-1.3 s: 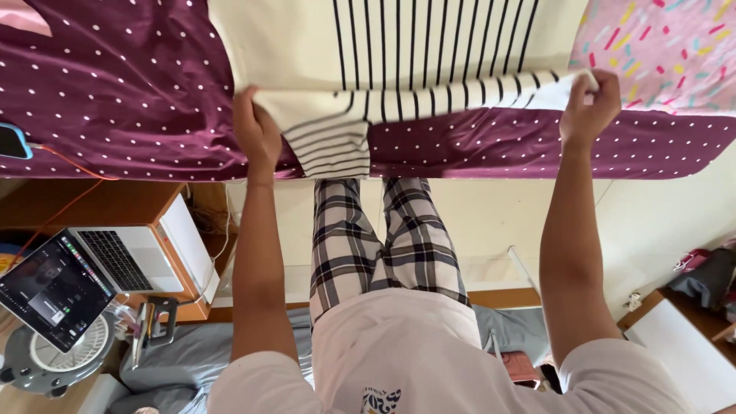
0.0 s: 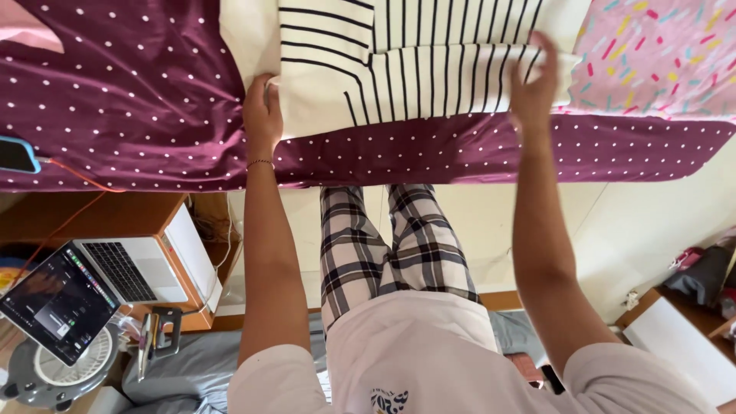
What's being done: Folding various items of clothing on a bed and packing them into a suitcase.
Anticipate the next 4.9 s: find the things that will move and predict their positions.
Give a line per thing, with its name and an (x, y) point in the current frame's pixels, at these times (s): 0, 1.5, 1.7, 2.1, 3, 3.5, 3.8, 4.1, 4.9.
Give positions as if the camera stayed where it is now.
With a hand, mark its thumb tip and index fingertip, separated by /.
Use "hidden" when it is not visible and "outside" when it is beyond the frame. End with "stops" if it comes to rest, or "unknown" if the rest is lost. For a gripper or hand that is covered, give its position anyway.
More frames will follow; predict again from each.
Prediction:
cream sweater with black stripes: (408, 58) (411, 62) (411, 58) (402, 20) (402, 4) (389, 0) (402, 24) (402, 27) (403, 33)
left hand: (272, 83)/(274, 77) (388, 88)/(368, 58) (348, 89)/(322, 61) (306, 99)/(279, 70) (318, 102)/(294, 73) (313, 94)/(289, 63) (305, 98)/(279, 70) (291, 82)/(262, 60) (274, 108)/(274, 102)
right hand: (509, 64)/(531, 32) (443, 86)/(461, 51) (486, 81)/(515, 40) (516, 55)/(567, 24) unknown

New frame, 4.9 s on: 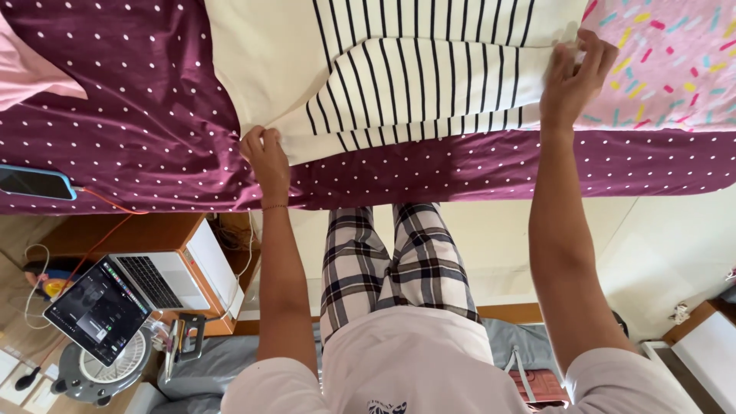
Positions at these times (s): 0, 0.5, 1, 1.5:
cream sweater with black stripes: (397, 67) (396, 69) (402, 46) (402, 46)
left hand: (279, 140)/(279, 135) (330, 94)/(312, 67) (320, 91)/(296, 62) (359, 62)/(335, 28)
right hand: (562, 44)/(577, 30) (503, 70)/(532, 30) (505, 60)/(537, 23) (464, 72)/(488, 30)

